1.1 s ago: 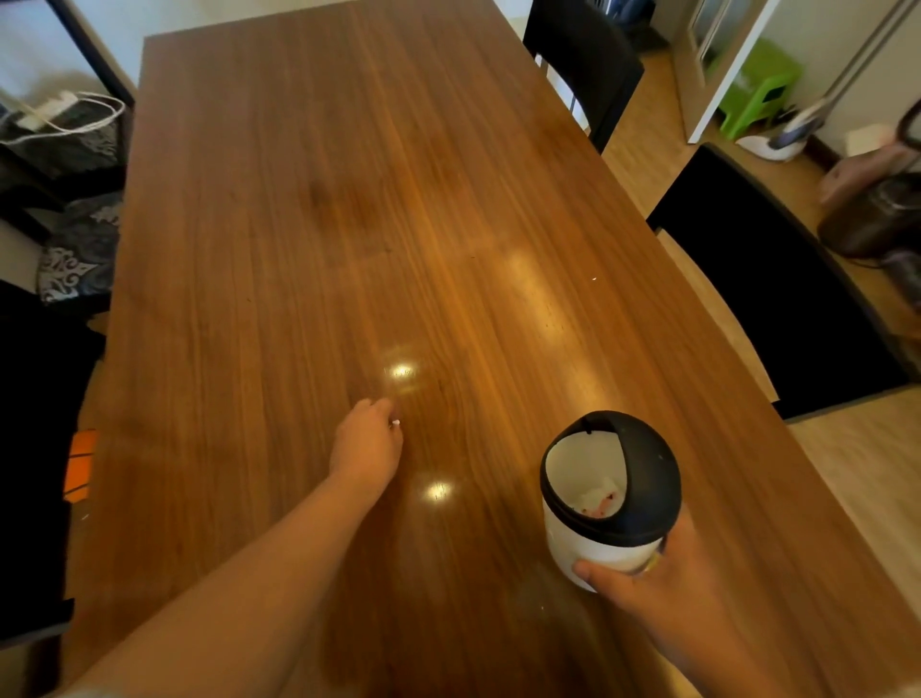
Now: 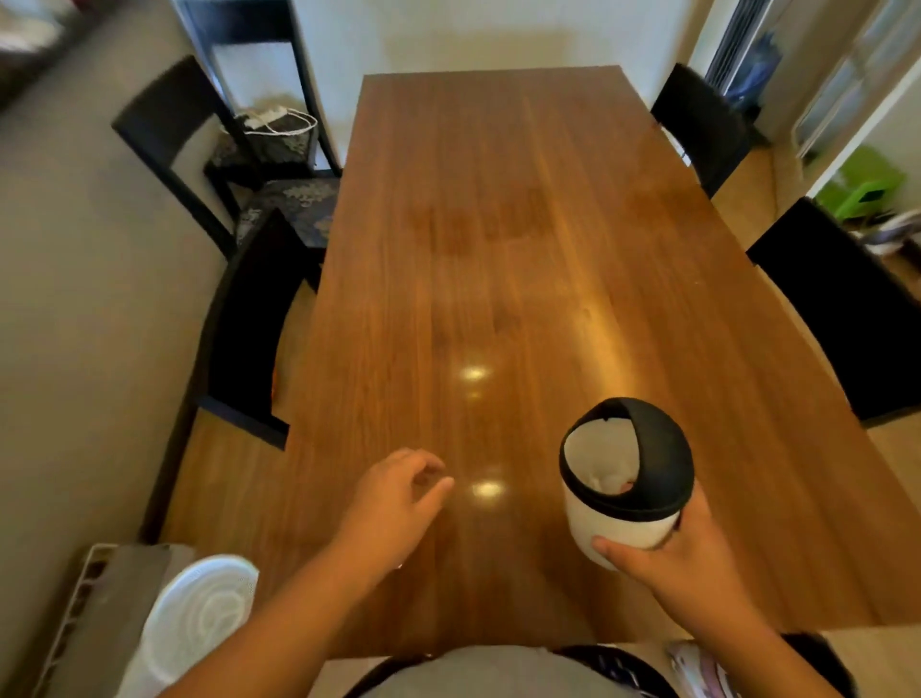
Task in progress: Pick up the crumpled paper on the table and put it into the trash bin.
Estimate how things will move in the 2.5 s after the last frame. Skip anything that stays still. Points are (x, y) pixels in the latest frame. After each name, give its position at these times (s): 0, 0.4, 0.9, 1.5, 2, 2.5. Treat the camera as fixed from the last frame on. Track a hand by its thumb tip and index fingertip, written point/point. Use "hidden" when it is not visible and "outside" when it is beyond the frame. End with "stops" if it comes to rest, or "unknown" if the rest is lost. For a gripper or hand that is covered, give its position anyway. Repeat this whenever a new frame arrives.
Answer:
small white trash bin with black lid: (625, 482) (545, 577) (609, 565) (666, 505) (637, 435) (595, 383)
left hand: (449, 479)/(447, 469) (402, 578)/(394, 516) (421, 547)/(405, 547) (672, 508)/(644, 437) (510, 518)/(477, 465) (508, 478)/(470, 431)
right hand: (596, 548)/(648, 444) (514, 665)/(567, 543) (578, 643)/(637, 531) (644, 575)/(671, 473) (606, 497)/(642, 417) (567, 430)/(599, 367)

